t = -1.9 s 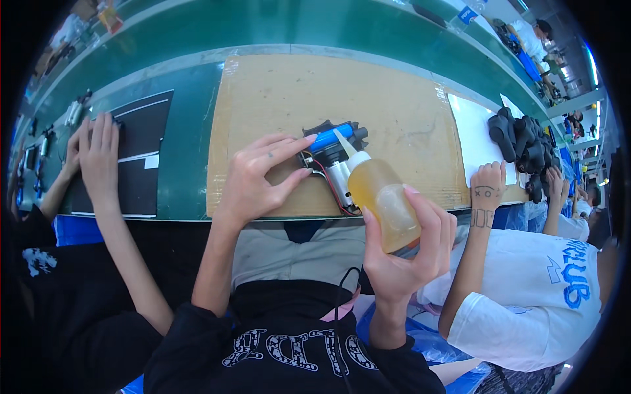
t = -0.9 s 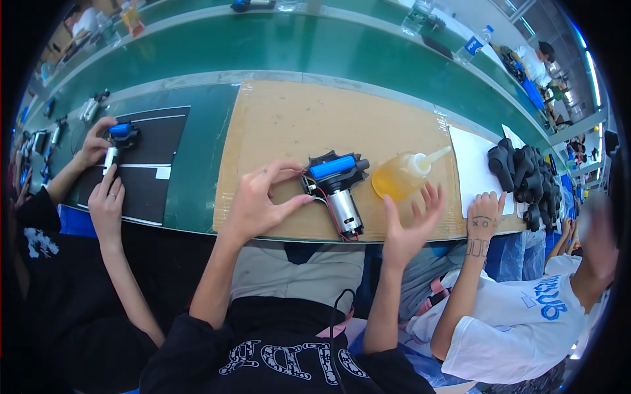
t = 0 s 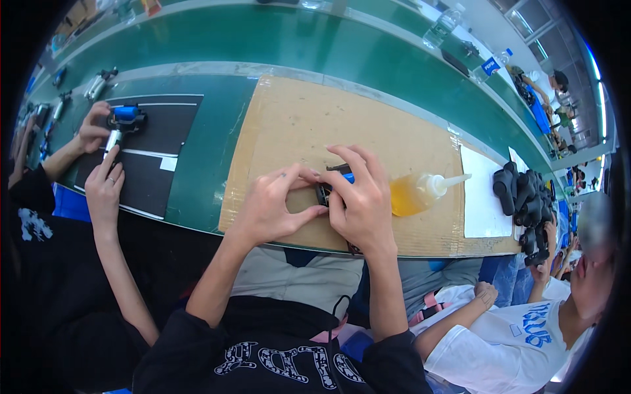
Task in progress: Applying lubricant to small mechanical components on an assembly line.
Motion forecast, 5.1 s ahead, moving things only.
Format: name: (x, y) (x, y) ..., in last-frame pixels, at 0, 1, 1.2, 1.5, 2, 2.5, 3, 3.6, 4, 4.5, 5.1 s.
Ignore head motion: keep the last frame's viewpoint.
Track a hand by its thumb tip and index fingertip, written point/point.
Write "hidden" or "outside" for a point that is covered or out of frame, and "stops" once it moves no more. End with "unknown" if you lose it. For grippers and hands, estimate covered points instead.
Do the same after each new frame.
motor assembly with blue battery: (337, 187) (335, 184) (333, 185) (331, 188) (348, 201) (356, 203) (395, 256) (452, 177) (492, 225) stops
motor assembly with blue battery: (121, 123) (121, 123) (121, 123) (121, 123) (121, 123) (121, 123) (121, 123) (272, 143) (323, 200) (320, 199) (315, 191)
left hand: (321, 211)/(312, 179) (317, 211)/(316, 180) (316, 211)/(316, 184) (319, 207)/(316, 182) (322, 208)/(318, 180) (318, 205)/(319, 179) (250, 155)/(240, 123) (276, 181)/(284, 146) (331, 250)/(328, 207) (294, 218)/(286, 195) (292, 216)/(286, 195)
right hand: (335, 190)/(326, 178) (333, 191)/(330, 180) (333, 192)/(330, 181) (333, 194)/(330, 184) (370, 201)/(372, 185) (337, 227)/(365, 206) (375, 273)/(403, 255) (436, 187)/(456, 181) (390, 200)/(430, 187) (395, 211)/(432, 204) (309, 217)/(310, 203)

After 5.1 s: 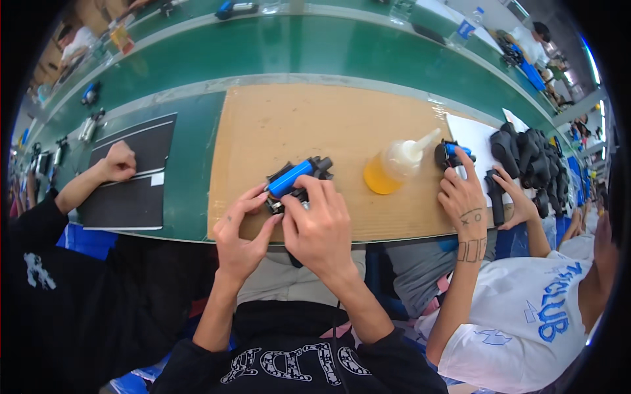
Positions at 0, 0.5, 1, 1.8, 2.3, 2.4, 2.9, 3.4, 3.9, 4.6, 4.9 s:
squeeze bottle of yellow oil: (392, 166) (394, 164) (413, 229) (366, 255) (366, 255) (367, 256) (368, 260) (370, 262) (361, 240) (362, 256) (384, 234)
motor assembly with blue battery: (298, 188) (306, 197) (312, 199) (313, 193) stops
left hand: (276, 217)/(264, 196) (280, 220)/(267, 195) (287, 221)/(275, 198) (292, 222)/(280, 197) (294, 221)/(283, 198) (293, 221)/(283, 197) (292, 221)/(282, 198) (292, 222)/(282, 197) (291, 221)/(291, 183) stops
right hand: (290, 215)/(288, 200) (373, 184)/(407, 164) (394, 255)/(424, 217) (367, 274)/(387, 234) (361, 271)/(387, 235) (359, 270)/(388, 236) (358, 275)/(389, 243) (363, 276)/(395, 246) (355, 257)/(383, 218) (353, 273)/(388, 245) (377, 249)/(415, 228)

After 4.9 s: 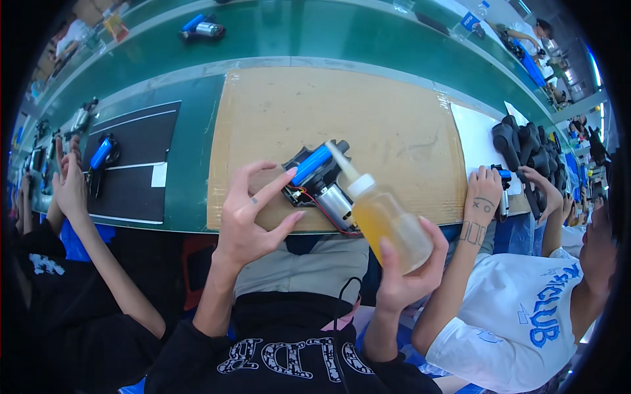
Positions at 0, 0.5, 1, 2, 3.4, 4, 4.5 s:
squeeze bottle of yellow oil: (388, 227) (415, 232) (431, 204) (428, 181) (381, 223) (355, 239) (361, 239)
motor assembly with blue battery: (320, 181) (346, 158) (435, 108) stops
motor assembly with blue battery: (202, 29) (202, 29) (202, 29) (320, 117) (304, 178) stops
left hand: (289, 211)/(293, 172) (345, 199)/(364, 184) (411, 118)/(445, 115) (309, 153)/(325, 140) (277, 196)/(264, 168) (281, 202)/(267, 176) (283, 204)/(271, 178)
right hand: (380, 242)/(420, 220) (413, 243)/(441, 227) (428, 221)/(446, 215) (434, 194)/(442, 184) (374, 241)/(409, 208) (354, 257)/(377, 218) (358, 257)/(383, 219)

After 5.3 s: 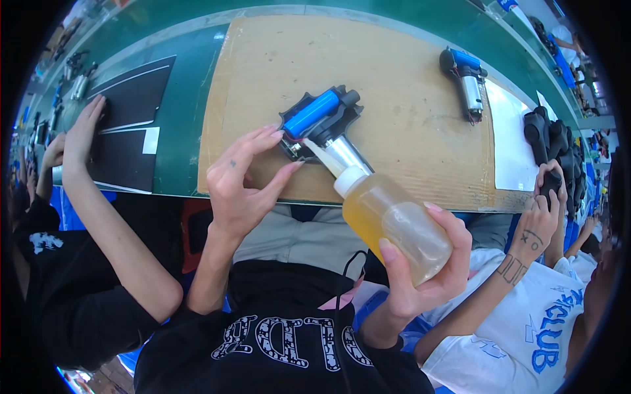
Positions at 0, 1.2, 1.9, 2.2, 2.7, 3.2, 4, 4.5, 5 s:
squeeze bottle of yellow oil: (394, 224) (352, 216) (414, 191) (419, 193) (426, 217) (438, 220) (437, 200) (410, 110) (371, 59)
motor assembly with blue battery: (322, 128) (323, 125) (327, 133) (321, 131) (385, 89) (397, 63) (430, 61) (456, 69) (456, 69)
left hand: (291, 164)/(278, 133) (296, 165)/(293, 126) (295, 169)/(290, 124) (333, 186)/(372, 164) (395, 138)/(402, 131) (392, 97)/(417, 90) (443, 97)/(446, 95) (387, 58)/(390, 51) (393, 69)/(360, 18)
right hand: (379, 242)/(426, 205) (357, 241)/(379, 200) (420, 210)/(447, 186) (439, 211)/(429, 184) (436, 237)/(446, 206) (446, 238)/(457, 206) (442, 228)/(464, 197) (401, 130)/(432, 105) (347, 94)/(400, 59)

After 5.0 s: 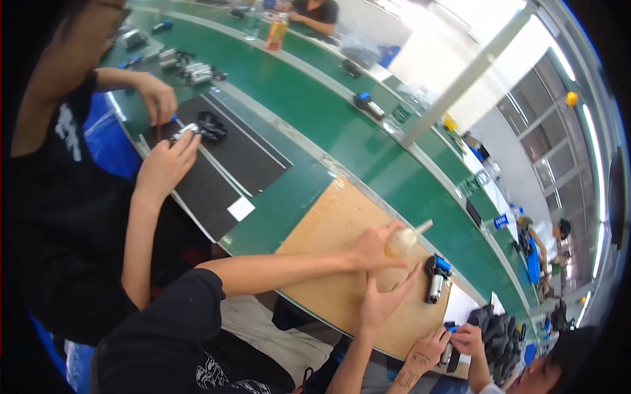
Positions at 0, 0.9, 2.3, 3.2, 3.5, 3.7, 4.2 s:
squeeze bottle of yellow oil: (397, 256) (393, 240) (390, 246) (391, 252) (389, 257) stops
left hand: (405, 266)/(405, 227) (393, 267)/(401, 231) (389, 271)/(398, 242) (386, 278)/(404, 246) (382, 282)/(405, 246) stops
right hand: (374, 270)/(412, 263) (249, 268)/(248, 247) (260, 248)/(272, 241) (265, 255)/(273, 250) (261, 254)/(272, 252) (263, 257)/(273, 253) (263, 255)/(272, 247)

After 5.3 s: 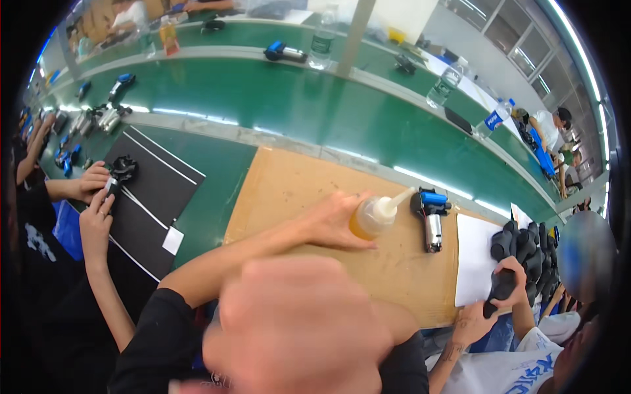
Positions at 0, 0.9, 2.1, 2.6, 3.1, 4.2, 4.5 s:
motor assembly with blue battery: (122, 85) (122, 85) (122, 85) (122, 85) (122, 85) (217, 98) (263, 197)
left hand: (372, 248)/(376, 202) (369, 244)/(369, 199) (380, 230)/(375, 207) (381, 216)/(375, 204) (263, 91)/(257, 84) (222, 110)/(236, 102) (261, 178)/(269, 170)
right hand: (200, 387)/(247, 384) (182, 311)/(180, 287) (203, 294)/(187, 278) (202, 293)/(188, 279) (208, 279)/(191, 268) (207, 267)/(196, 256) (301, 245)/(316, 238)

